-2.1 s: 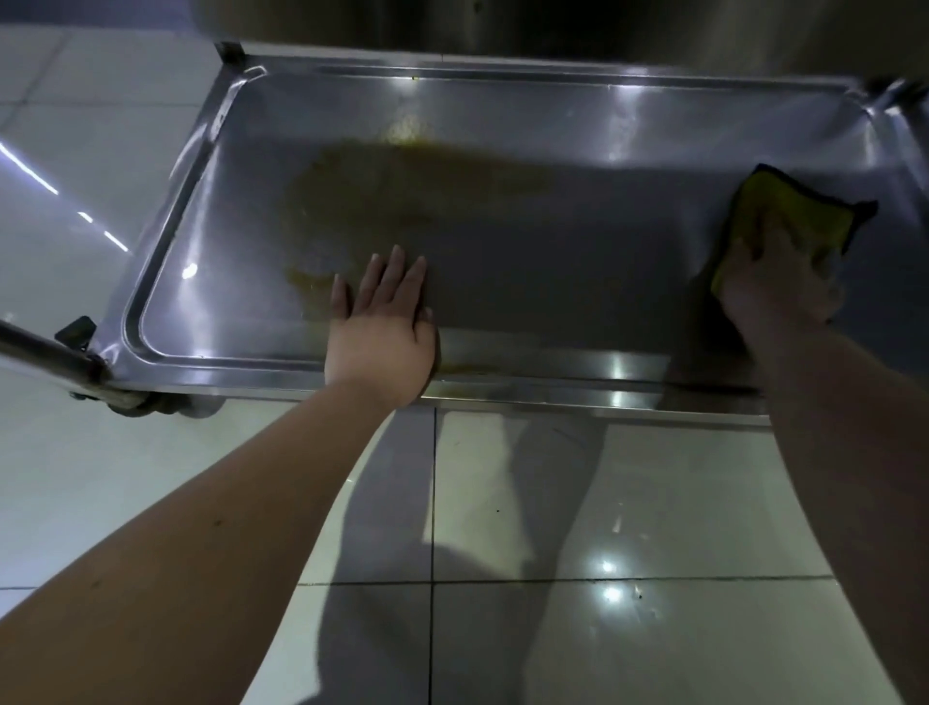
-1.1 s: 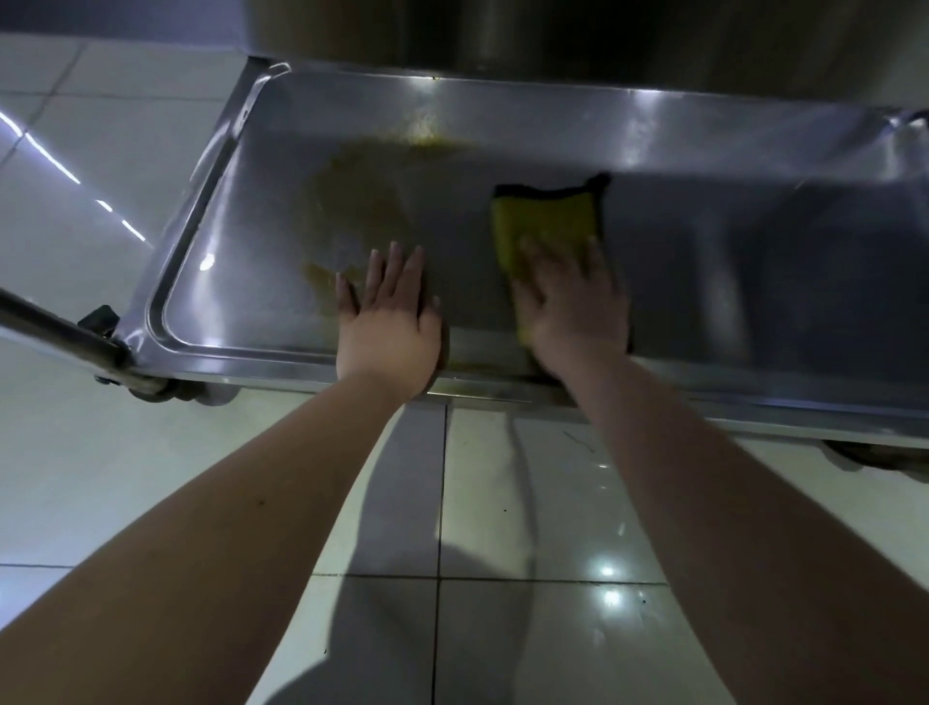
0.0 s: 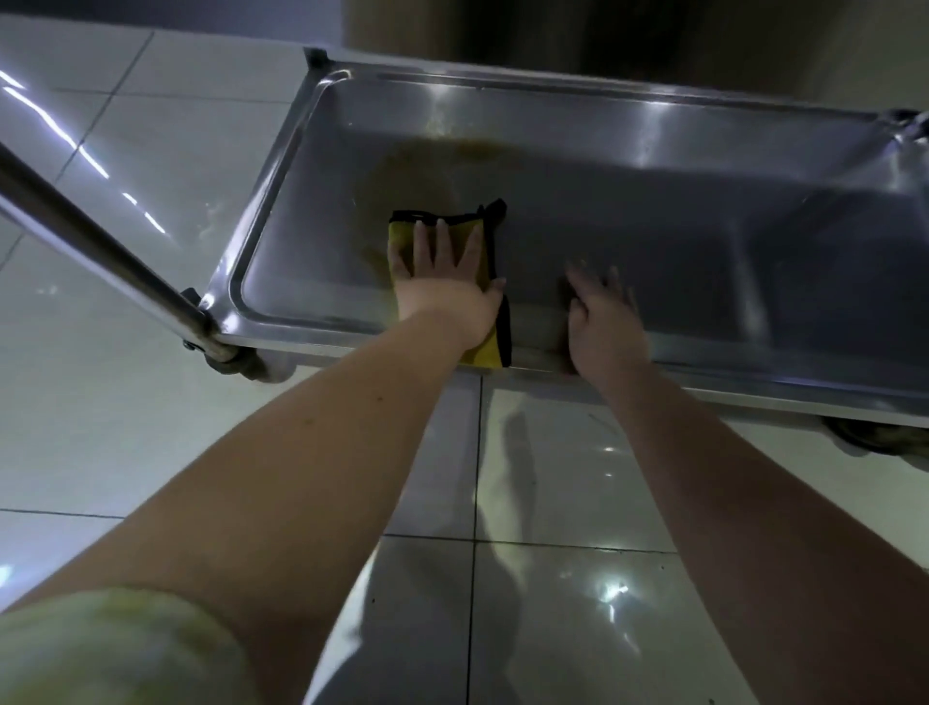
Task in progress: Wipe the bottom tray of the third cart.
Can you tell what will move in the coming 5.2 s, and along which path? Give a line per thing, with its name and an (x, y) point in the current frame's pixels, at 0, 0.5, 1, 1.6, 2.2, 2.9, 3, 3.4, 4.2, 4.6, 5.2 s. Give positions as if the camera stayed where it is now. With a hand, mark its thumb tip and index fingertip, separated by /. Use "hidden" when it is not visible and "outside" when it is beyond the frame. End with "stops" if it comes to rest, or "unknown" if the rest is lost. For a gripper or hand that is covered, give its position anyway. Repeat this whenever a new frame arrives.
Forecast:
yellow cloth with black trim: (450, 283) (469, 291) (410, 280) (305, 252) (439, 209) (349, 195) (444, 199) (369, 202) (414, 216) (452, 306) (537, 224)
left hand: (497, 273)/(475, 221) (516, 292)/(508, 241) (453, 272)/(449, 229) (337, 241)/(333, 200) (475, 196)/(476, 163) (384, 181)/(384, 147) (476, 192)/(487, 160) (400, 195)/(403, 159) (444, 207)/(455, 174) (478, 321)/(502, 284) (572, 218)/(584, 182)
right hand: (583, 299)/(572, 263) (542, 300)/(559, 259) (530, 312)/(555, 261) (535, 286)/(551, 244) (516, 261)/(535, 217) (510, 261)/(532, 216) (512, 262)/(533, 216) (520, 260)/(546, 215) (520, 262)/(542, 220) (540, 251)/(543, 220) (635, 307)/(641, 261)

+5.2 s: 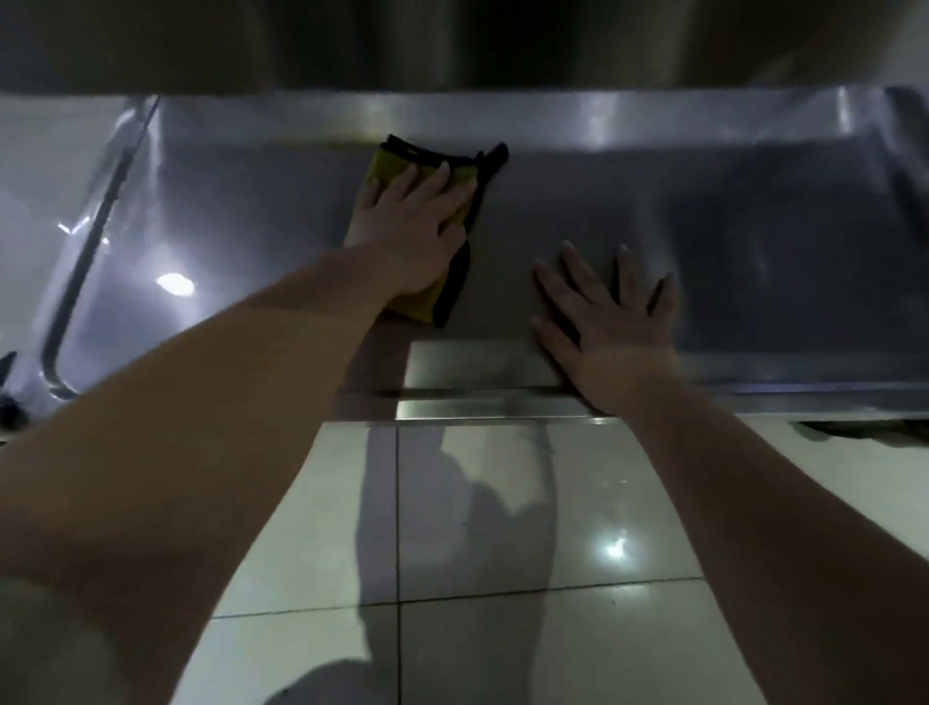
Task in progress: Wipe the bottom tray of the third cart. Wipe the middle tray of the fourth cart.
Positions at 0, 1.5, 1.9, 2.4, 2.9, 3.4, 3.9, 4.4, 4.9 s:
yellow cloth with black trim: (421, 230) (628, 266) (648, 339) (743, 189) (759, 355) (767, 362) (630, 420) hidden hidden
left hand: (459, 218)/(470, 172) (674, 278)/(693, 228) (692, 353)/(724, 298) (801, 201)/(804, 157) (827, 386)/(852, 342) (724, 365)/(682, 328) (614, 429)/(592, 397) unknown
right hand: (538, 319)/(543, 261) (749, 341)/(755, 283) (811, 338)/(827, 272) (843, 341)/(850, 283) (874, 332)/(887, 288) (725, 355)/(687, 283) (693, 419)/(673, 368) unknown

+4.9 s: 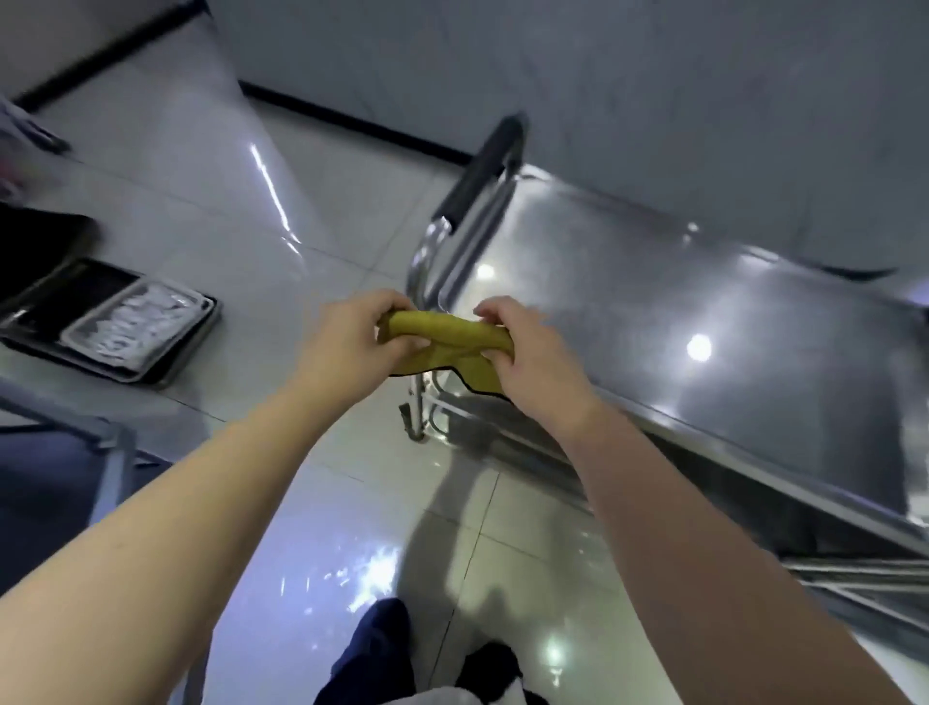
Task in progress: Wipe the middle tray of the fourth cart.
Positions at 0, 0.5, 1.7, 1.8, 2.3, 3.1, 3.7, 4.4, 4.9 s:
yellow cloth with black trim: (450, 346) (28, 161) outside outside outside outside (888, 11) (789, 174) (672, 212)
left hand: (423, 341)/(418, 322) outside outside outside outside outside outside (820, 179)/(823, 188) (692, 215)/(693, 216)
right hand: (489, 347)/(473, 316) (100, 65)/(79, 53) outside outside outside outside (892, 12)/(905, 6) (764, 166)/(771, 171) (641, 202)/(644, 215)

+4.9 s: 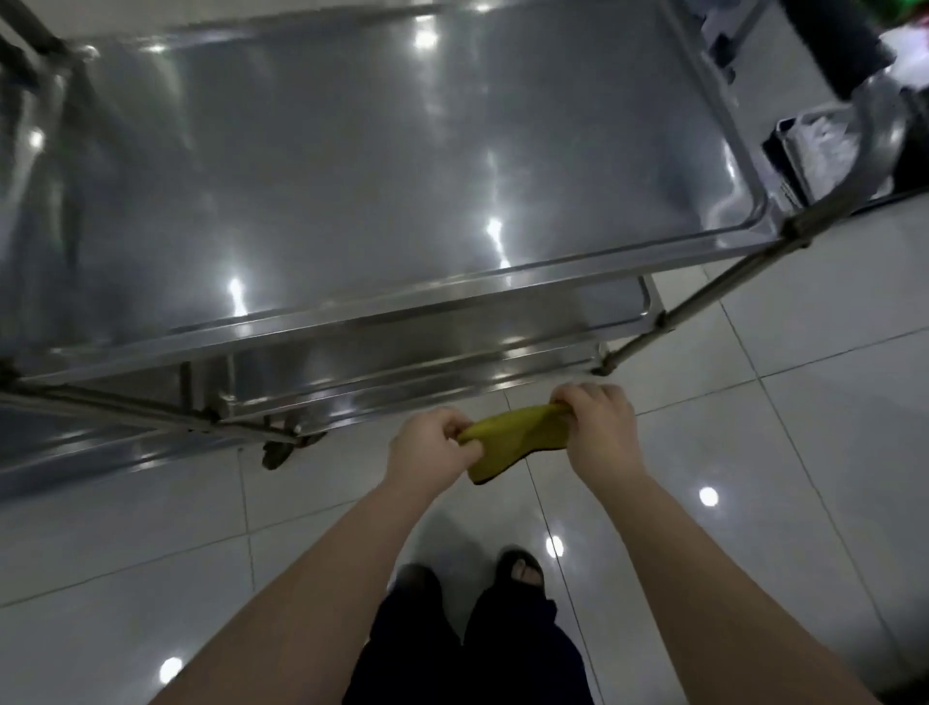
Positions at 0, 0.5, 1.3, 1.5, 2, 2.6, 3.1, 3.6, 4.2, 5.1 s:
yellow cloth with black trim: (515, 436) (553, 313) (507, 296) (622, 280) (511, 298) (497, 304) (497, 303) (423, 309) (537, 305) (495, 316)
left hand: (480, 450)/(477, 437) (498, 314)/(492, 297) (470, 291)/(460, 263) (472, 292)/(461, 265) (473, 294)/(462, 267) (459, 292)/(456, 270) (340, 319)/(333, 289) (319, 332)/(312, 304) stops
right hand: (577, 416)/(553, 397) (540, 306)/(552, 278) (486, 302)/(479, 275) (598, 277)/(604, 253) (493, 301)/(489, 275) (467, 308)/(465, 279) (471, 306)/(468, 279) (391, 311)/(390, 286) (522, 296)/(529, 273) (473, 313)/(480, 292)

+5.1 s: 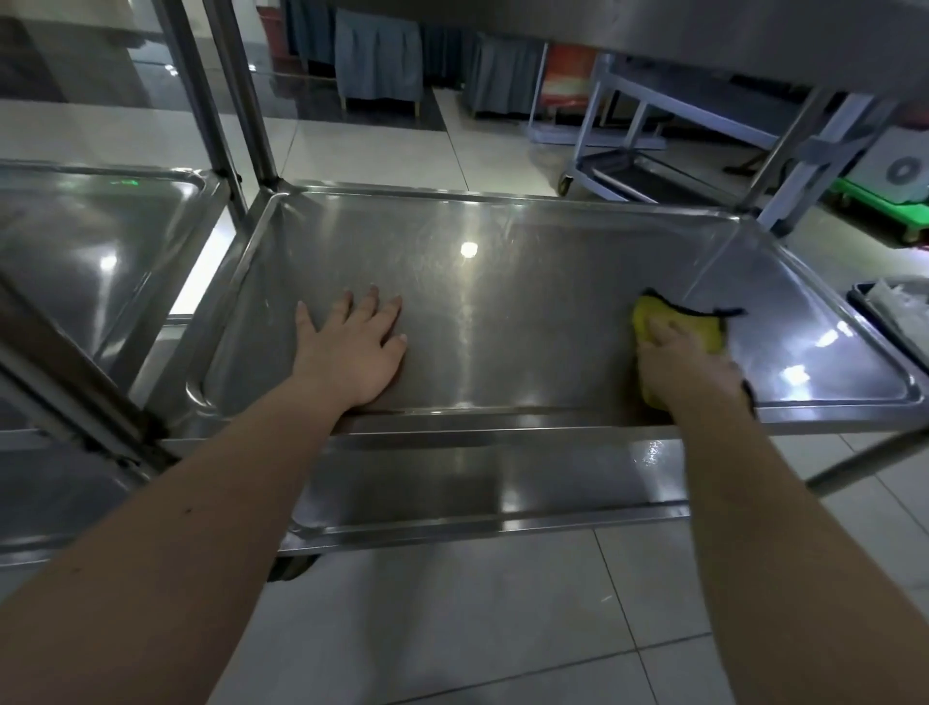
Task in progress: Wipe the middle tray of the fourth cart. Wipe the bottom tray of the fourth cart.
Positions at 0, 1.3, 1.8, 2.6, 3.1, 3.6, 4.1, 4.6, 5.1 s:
yellow cloth with black trim: (688, 349) (377, 324) (372, 377) (577, 530) (722, 587) (693, 479) (606, 444) (694, 449) (739, 471)
left hand: (402, 330)/(398, 292) (261, 321)/(259, 283) (314, 359)/(320, 328) (587, 513)/(558, 479) (697, 576)/(697, 570) (624, 485)/(614, 452) (596, 475)/(584, 435) stops
right hand: (652, 339)/(655, 317) (342, 324)/(319, 304) (369, 429)/(339, 382) (618, 493)/(611, 464) (735, 556)/(746, 542) (662, 481)/(675, 451) (588, 450)/(579, 424) (667, 447)/(668, 419) (713, 471)/(717, 443)

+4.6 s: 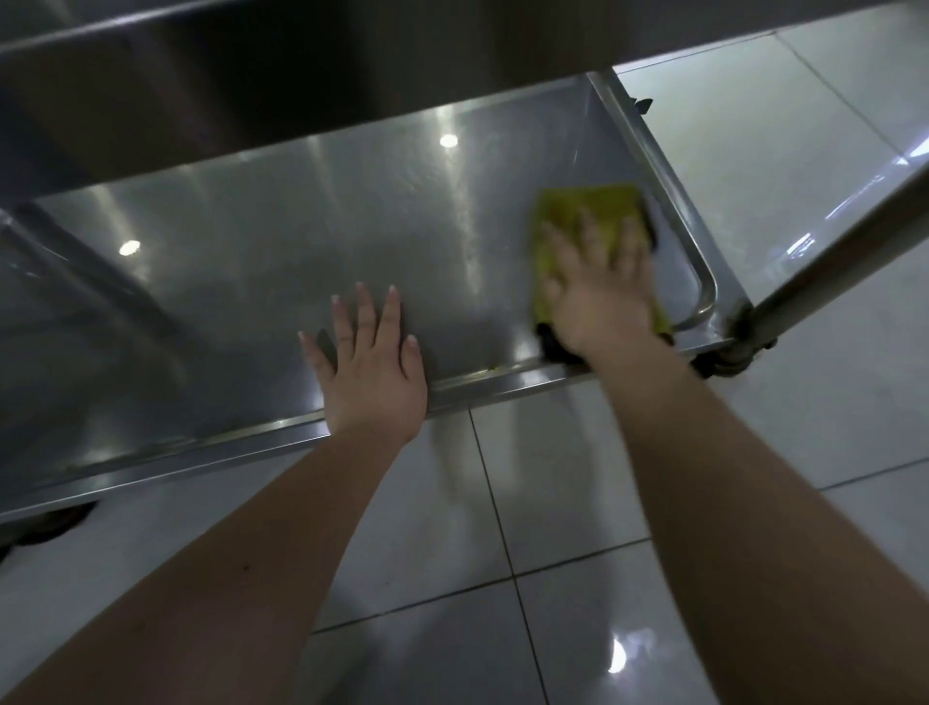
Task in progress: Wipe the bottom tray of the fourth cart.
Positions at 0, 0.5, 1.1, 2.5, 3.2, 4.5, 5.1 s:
yellow cloth with black trim: (598, 267) (680, 291) (485, 359) (380, 304) (261, 377) (4, 391) (190, 337)
left hand: (402, 335)/(384, 284) (399, 336)/(376, 286) (244, 389)/(232, 334) (105, 411)/(94, 348) (91, 419)/(77, 351) outside outside
right hand: (547, 273)/(551, 220) (630, 300)/(642, 247) (446, 388)/(439, 336) (349, 307)/(356, 260) (229, 390)/(220, 337) outside (153, 344)/(157, 297)

